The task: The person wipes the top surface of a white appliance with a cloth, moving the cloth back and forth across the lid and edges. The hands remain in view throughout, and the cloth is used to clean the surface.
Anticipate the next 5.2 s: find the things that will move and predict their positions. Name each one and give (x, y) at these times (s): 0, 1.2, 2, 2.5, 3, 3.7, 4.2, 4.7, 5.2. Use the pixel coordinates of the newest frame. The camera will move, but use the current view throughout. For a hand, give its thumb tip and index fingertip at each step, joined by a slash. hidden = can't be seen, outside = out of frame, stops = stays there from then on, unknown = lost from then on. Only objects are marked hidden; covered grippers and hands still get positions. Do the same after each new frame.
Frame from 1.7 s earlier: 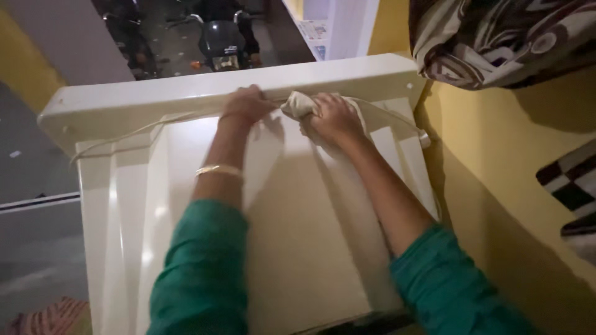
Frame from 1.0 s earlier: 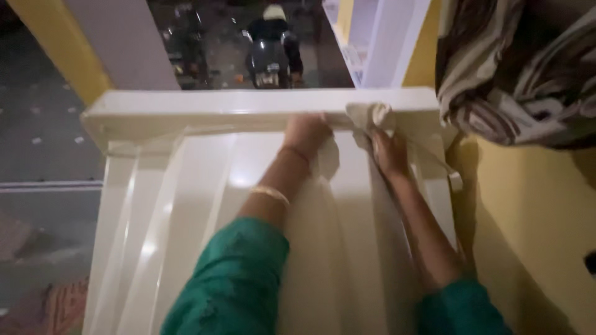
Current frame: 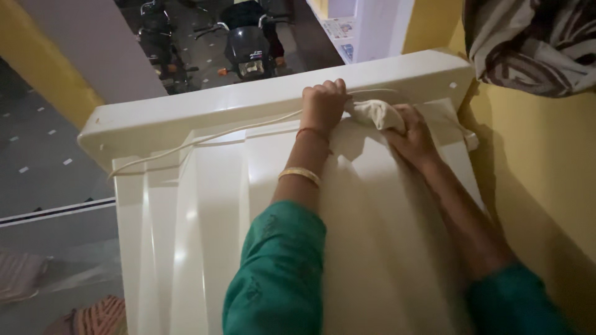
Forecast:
off-white cleaning cloth: (378, 115) (409, 138) (419, 109) (447, 161) (413, 127) (372, 115) (363, 116) (360, 160) (367, 156)
white power cord: (296, 114) (285, 129) (267, 122) (280, 129) (266, 127) (264, 128) (254, 130) (264, 134) (249, 139)
left hand: (345, 97)/(334, 94) (343, 106)/(331, 100) (335, 103)/(323, 103) (337, 103)/(323, 106) (336, 107)/(327, 102) (335, 104)/(327, 101) (332, 88)/(320, 98) (335, 90)/(320, 103) (341, 103)/(321, 109)
right hand: (381, 129)/(386, 110) (408, 153)/(404, 153) (415, 117)/(420, 107) (446, 173)/(449, 163) (415, 141)/(427, 119) (381, 139)/(389, 115) (344, 139)/(338, 108) (373, 186)/(371, 163) (368, 136)/(390, 99)

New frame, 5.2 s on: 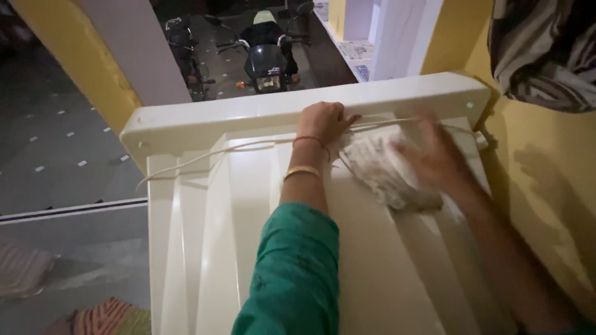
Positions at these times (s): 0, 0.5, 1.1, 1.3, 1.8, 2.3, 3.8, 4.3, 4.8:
off-white cleaning cloth: (384, 167) (362, 148) (401, 134) (426, 141) (445, 144) (463, 179) (274, 116) (369, 92) (354, 114)
left hand: (358, 117)/(338, 122) (352, 103)/(337, 116) (349, 110)/(337, 117) (348, 113)/(338, 118) (348, 117)/(336, 120) (340, 108)/(331, 113) (252, 128)/(244, 118) (265, 130)/(248, 118) (266, 134)/(246, 119)
right hand: (386, 148)/(407, 115) (353, 158)/(350, 136) (400, 133)/(405, 121) (426, 144)/(433, 126) (449, 137)/(457, 125) (466, 186)/(471, 170) (278, 122)/(283, 120) (385, 83)/(392, 88) (338, 111)/(348, 93)

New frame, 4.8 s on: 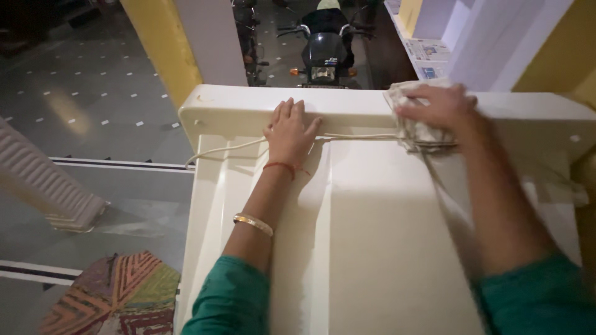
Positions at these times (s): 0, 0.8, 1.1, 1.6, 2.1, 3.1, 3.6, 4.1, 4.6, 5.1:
off-white cleaning cloth: (419, 116) (420, 108) (405, 110) (362, 115) (487, 97) (432, 104) (369, 127) (352, 133) (310, 120) (300, 112)
left hand: (318, 122)/(300, 103) (342, 127)/(314, 89) (339, 118)/(316, 93) (332, 110)/(314, 82) (320, 92)/(306, 92) (320, 76)/(299, 77) (358, 94)/(349, 59) (351, 106)/(340, 106) (337, 98)/(328, 102) (365, 134)/(341, 95)
right hand: (401, 111)/(416, 92) (396, 89)/(406, 85) (383, 90)/(397, 85) (333, 112)/(328, 92) (486, 77)/(492, 83) (428, 93)/(426, 89) (344, 110)/(339, 107) (365, 89)/(363, 81) (358, 96)/(368, 64) (360, 97)/(369, 70)

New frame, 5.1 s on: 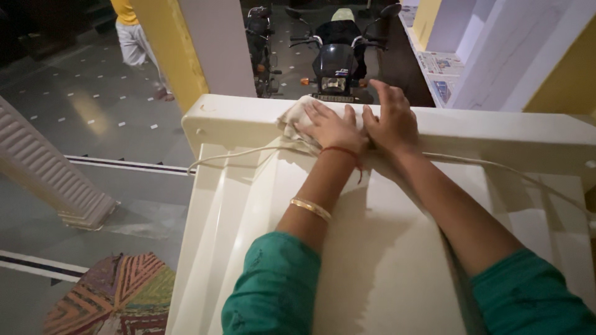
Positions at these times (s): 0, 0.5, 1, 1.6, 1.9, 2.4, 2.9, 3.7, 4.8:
off-white cleaning cloth: (304, 121) (272, 110) (225, 104) (205, 106) (243, 116) (311, 116) (244, 109) (237, 108) (259, 107)
left hand: (368, 146)/(346, 105) (329, 106)/(300, 92) (274, 97)/(247, 81) (244, 101)/(235, 90) (293, 116)/(278, 102) (356, 129)/(353, 112) (286, 101)/(277, 100) (279, 105)/(250, 91) (292, 117)/(268, 99)
right hand: (365, 108)/(374, 82) (358, 111)/(367, 89) (351, 121)/(357, 110) (348, 121)/(358, 110) (346, 120)/(358, 109) (362, 121)/(360, 109) (362, 117)/(363, 111) (330, 148)/(321, 125) (334, 143)/(327, 126)

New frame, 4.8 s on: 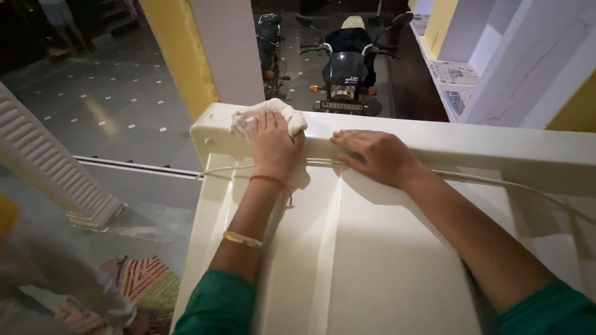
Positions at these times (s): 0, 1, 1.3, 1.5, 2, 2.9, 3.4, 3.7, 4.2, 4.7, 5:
off-white cleaning cloth: (266, 119) (267, 120) (248, 113) (245, 110) (303, 122) (232, 111) (268, 114) (302, 117) (261, 113) (228, 109) (230, 112)
left hand: (299, 130)/(275, 111) (301, 134)/(274, 114) (284, 120)/(261, 108) (280, 113)/(265, 114) (318, 151)/(315, 125) (265, 114)/(242, 103) (302, 118)/(285, 111) (328, 132)/(318, 109) (293, 116)/(275, 102) (259, 108)/(240, 99) (262, 117)/(247, 105)

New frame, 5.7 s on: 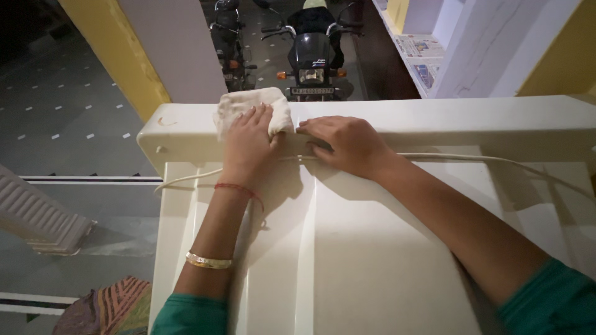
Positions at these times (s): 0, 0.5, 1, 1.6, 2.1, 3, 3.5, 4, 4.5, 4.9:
off-white cleaning cloth: (253, 110) (219, 107) (224, 109) (290, 125) (311, 151) (322, 139) (377, 122) (312, 138) (311, 119) (262, 144)
left hand: (279, 132)/(266, 105) (250, 118)/(231, 105) (258, 125)/(243, 104) (264, 108)/(282, 102) (257, 128)/(248, 117) (254, 129)/(244, 119) (274, 119)/(250, 110) (274, 128)/(271, 119) (282, 126)/(268, 113) (311, 156)/(283, 101)
right hand: (315, 148)/(301, 130) (314, 148)/(302, 130) (313, 147)/(302, 131) (296, 137)/(305, 87) (307, 164)/(309, 112) (339, 131)/(328, 121) (363, 112)/(386, 97) (313, 157)/(311, 120) (313, 118)/(321, 111) (287, 119)/(286, 85)

